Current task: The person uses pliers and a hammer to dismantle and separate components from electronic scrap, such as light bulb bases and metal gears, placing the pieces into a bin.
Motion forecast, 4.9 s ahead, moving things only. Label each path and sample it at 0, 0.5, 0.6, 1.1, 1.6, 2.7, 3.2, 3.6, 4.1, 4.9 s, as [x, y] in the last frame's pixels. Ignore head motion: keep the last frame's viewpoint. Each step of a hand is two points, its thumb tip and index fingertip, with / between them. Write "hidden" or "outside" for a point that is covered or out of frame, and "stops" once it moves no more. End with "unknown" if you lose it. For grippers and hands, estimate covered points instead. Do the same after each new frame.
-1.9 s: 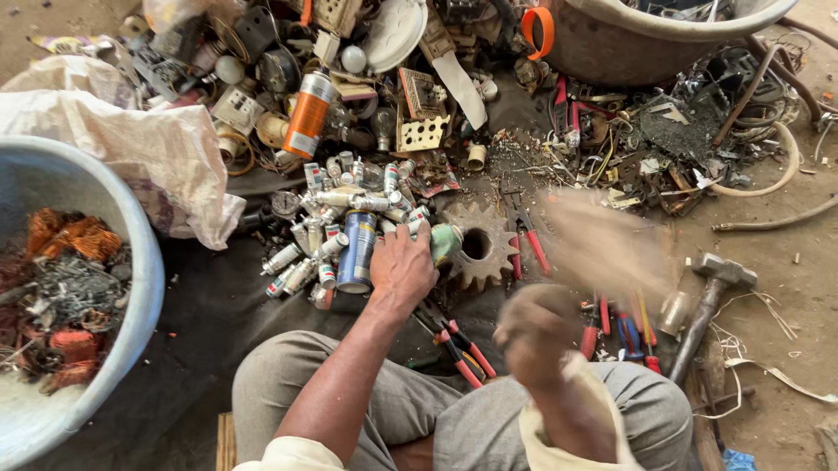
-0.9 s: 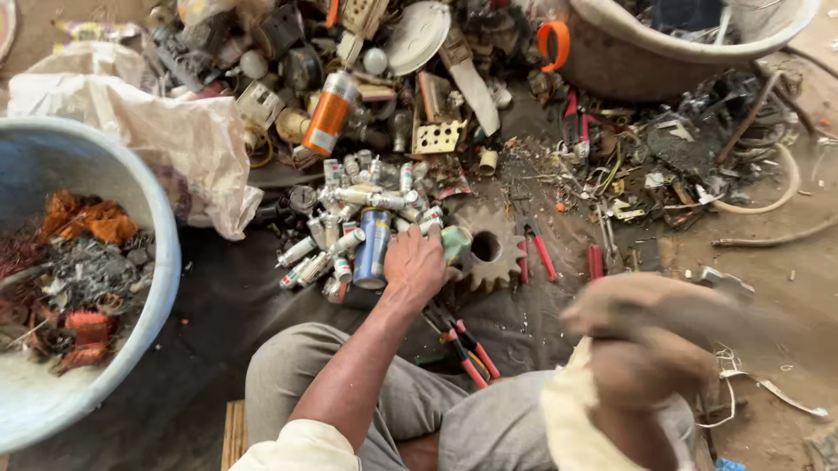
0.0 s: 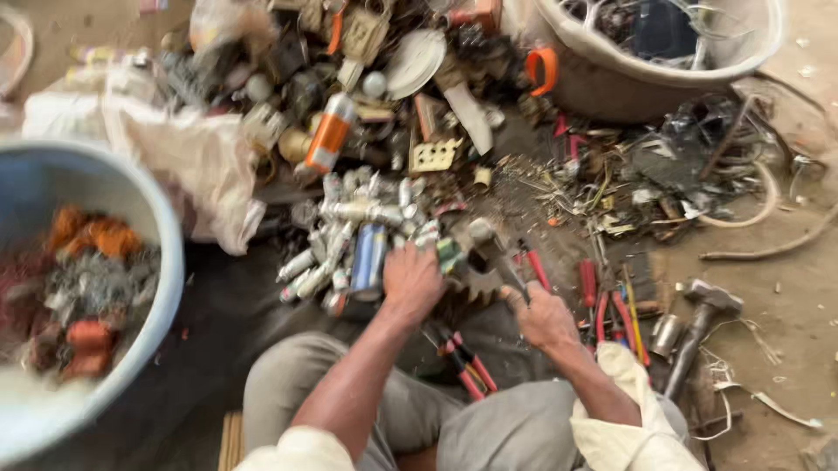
hammer with worn brownish head: [500, 262] [524, 254] [510, 260] [667, 326] [709, 342] [545, 256] [562, 292] [507, 284] [502, 282] [499, 279]
green spray can: [445, 255] [448, 254] [448, 254] [445, 256] [446, 255] [452, 253] [450, 256] [413, 230] [473, 314] [685, 38]
left hand: [446, 274]/[428, 239] [427, 260]/[429, 255] [427, 261]/[427, 257] [430, 274]/[425, 268] [437, 275]/[427, 274] [439, 267]/[435, 246] [432, 265]/[433, 250] [428, 247]/[415, 217] [451, 308]/[455, 259] [373, 284]/[353, 251]
right hand: [507, 291]/[528, 301] [521, 296]/[521, 311] [511, 297]/[509, 313] [574, 333]/[560, 313] [578, 325]/[572, 312] [540, 297]/[536, 302] [548, 314]/[539, 305] [496, 303]/[498, 324] [485, 312]/[488, 284] [488, 331]/[509, 309]

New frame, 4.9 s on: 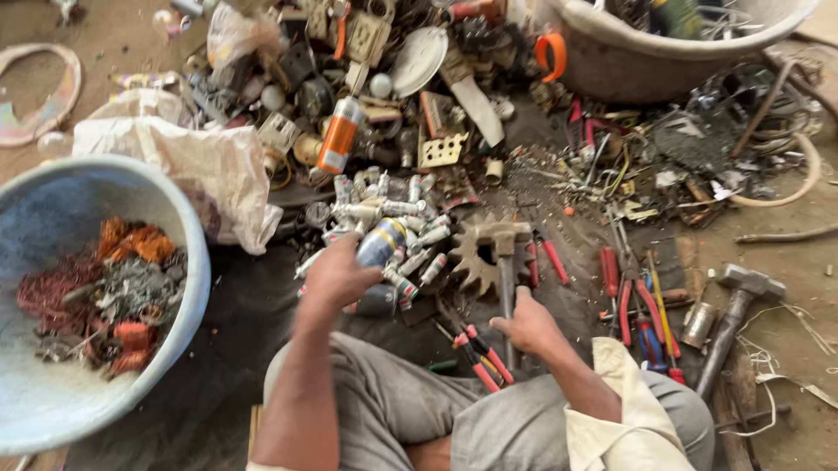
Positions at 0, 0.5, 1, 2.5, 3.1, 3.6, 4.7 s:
hammer with worn brownish head: [505, 275] [515, 271] [489, 271] [714, 340] [546, 248] [532, 244] [630, 279]
blue spray can: [377, 246] [440, 255] [441, 259] [447, 254] [450, 252] [445, 250] [447, 243]
left hand: [374, 279]/[356, 247] [432, 283]/[423, 246] [432, 287]/[418, 263] [439, 282]/[425, 266] [426, 258]/[423, 244] [424, 256]/[423, 238] [424, 254]/[423, 233]
right hand: [495, 326]/[517, 305] [516, 282]/[504, 293] [490, 297]/[494, 308] [538, 303]/[538, 284] [540, 282]/[539, 295] [534, 279]/[527, 289] [581, 314]/[568, 288]

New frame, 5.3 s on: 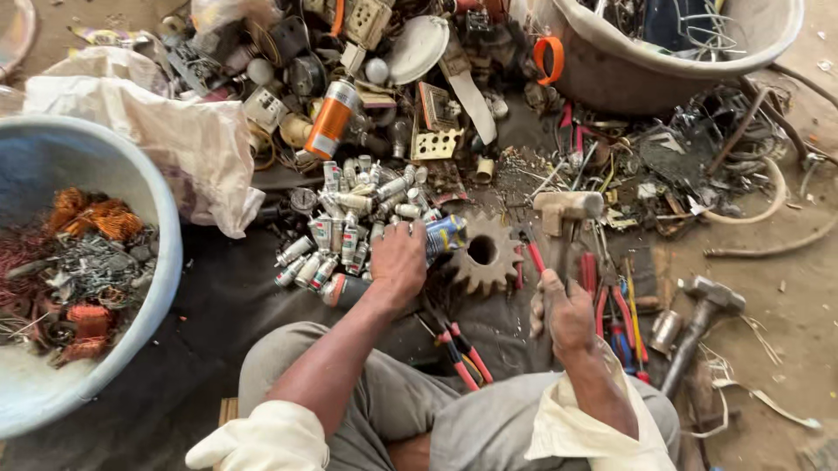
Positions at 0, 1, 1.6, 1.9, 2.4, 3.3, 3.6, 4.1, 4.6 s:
hammer with worn brownish head: [560, 245] [497, 295] [497, 295] [497, 295] [497, 295] [515, 290] [526, 274] [501, 268] [755, 351]
blue spray can: [441, 237] [422, 220] [455, 235] [492, 272] [667, 2] hidden hidden hidden hidden
orange spray can: [331, 120] [331, 120] [331, 120] [331, 120] [338, 120] [425, 234] [440, 234] [443, 253] [444, 249]
thin white stick: [547, 179] [550, 175] [772, 197] stops
left hand: [418, 259]/[419, 230] [425, 246]/[418, 209] [450, 269]/[459, 227] [441, 290]/[451, 242] [347, 152]/[318, 133] [421, 226]/[386, 202] [432, 235]/[388, 211] [427, 286]/[411, 259] [424, 283]/[412, 259]
right hand: [551, 275]/[542, 290] [536, 204]/[531, 191] [574, 209]/[589, 175] [503, 272]/[504, 238] [506, 314]/[516, 291] [480, 319]/[483, 312] [498, 306]/[495, 317] [489, 296]/[489, 316] [640, 333]/[596, 304]

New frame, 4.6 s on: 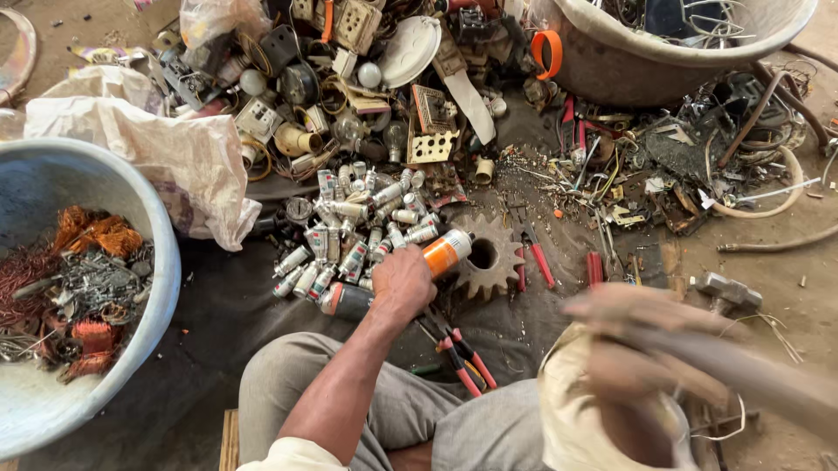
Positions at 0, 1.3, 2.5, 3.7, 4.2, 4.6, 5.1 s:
hammer with worn brownish head: [733, 364] [569, 258] [536, 268] [546, 275] [542, 271] [538, 267] [500, 255]
orange spray can: [441, 255] [444, 240] [399, 189] [250, 99] [380, 164] [459, 239] [451, 246]
left hand: [424, 288]/[412, 264] [436, 268]/[415, 241] [394, 206]/[367, 184] [238, 134]/[253, 112] [361, 187]/[327, 181] [443, 266]/[421, 229] [442, 278]/[423, 251]
right hand: [632, 340]/[589, 310] [557, 291]/[548, 304] [527, 276]/[516, 300] [529, 275]/[518, 299] [524, 275]/[515, 298] [520, 276]/[510, 299] [494, 277]/[499, 290]

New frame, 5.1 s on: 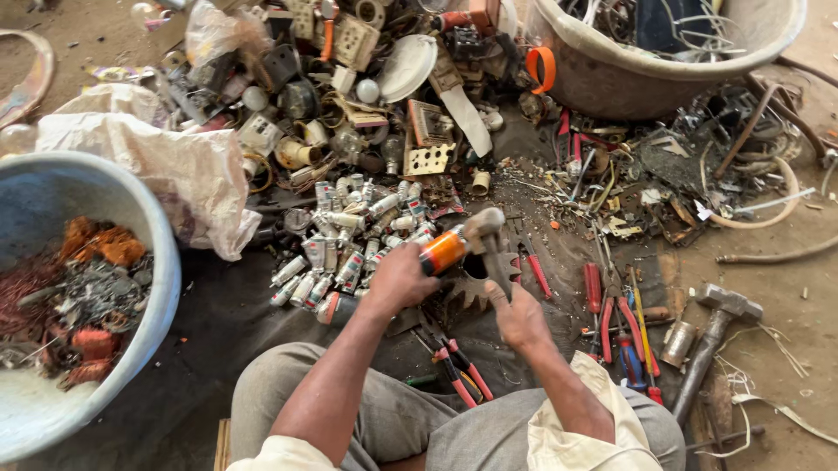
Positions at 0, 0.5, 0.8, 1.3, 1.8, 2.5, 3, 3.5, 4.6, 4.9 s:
hammer with worn brownish head: [492, 259] [748, 349] [505, 254] [681, 312] [528, 257] [556, 254] [493, 267] [510, 269] [534, 284] [500, 305]
orange spray can: [444, 251] [450, 247] [453, 242] [451, 247] [445, 250] [439, 258] [435, 271] [446, 253] [436, 236] [434, 229]
left hand: [438, 283]/[419, 256] [443, 280]/[423, 262] [442, 282]/[423, 265] [444, 277]/[428, 259] [447, 272]/[428, 269] [440, 269]/[414, 275] [444, 277]/[424, 269] [448, 265]/[417, 279] [432, 271]/[416, 232] [436, 260]/[412, 225]
right hand: [490, 281]/[496, 295] [587, 301]/[566, 294] [501, 280]/[524, 281] [517, 280]/[532, 277] [525, 294]/[523, 309] [539, 299]/[527, 299] [493, 308]/[498, 329] [512, 299]/[536, 303] [526, 301]/[526, 317] [476, 336]/[495, 350]

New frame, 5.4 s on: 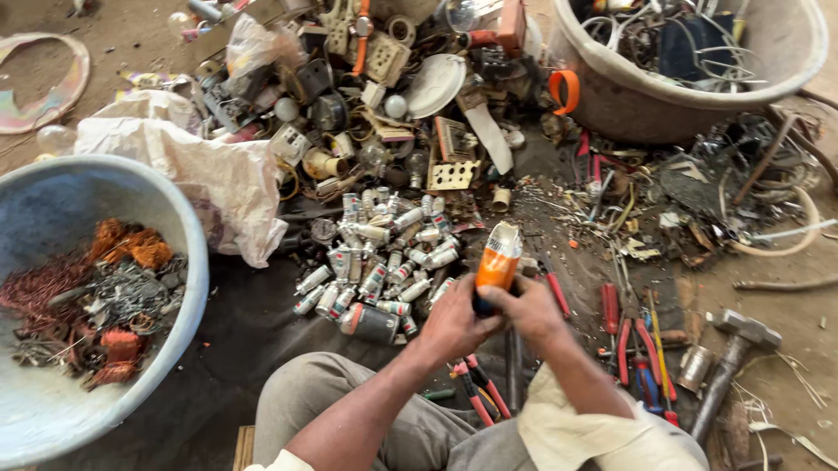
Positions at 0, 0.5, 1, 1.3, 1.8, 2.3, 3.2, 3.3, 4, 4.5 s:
hammer with worn brownish head: [513, 356] [513, 356] [515, 302] [515, 305] [512, 305] [505, 293] [514, 300] stops
dark grey can with red band: [371, 323] [371, 323] [411, 289] [434, 269] [435, 264] [432, 231] [428, 259] [443, 269] [368, 253] [396, 251]
pliers with red and black handles: [475, 382] [475, 382] [475, 382] [475, 382] [475, 382] [475, 382] [475, 382] [475, 382] [461, 362] [447, 366]
left hand: [499, 322]/[476, 279] [373, 213]/[356, 209] [397, 317]/[388, 293] [404, 240]/[412, 242] [410, 242]/[425, 250] [421, 245]/[397, 210] [393, 228]/[408, 242] [409, 241]/[422, 252] [346, 217]/[361, 212] [372, 214]/[385, 207]
right hand: [483, 291]/[488, 280] [552, 259]/[574, 238] [493, 336]/[526, 306] [493, 335]/[521, 322] [490, 335]/[519, 326] [489, 334]/[511, 318] [484, 320]/[498, 289] [473, 327]/[485, 295] [470, 392]/[477, 385] [468, 405]/[467, 393]

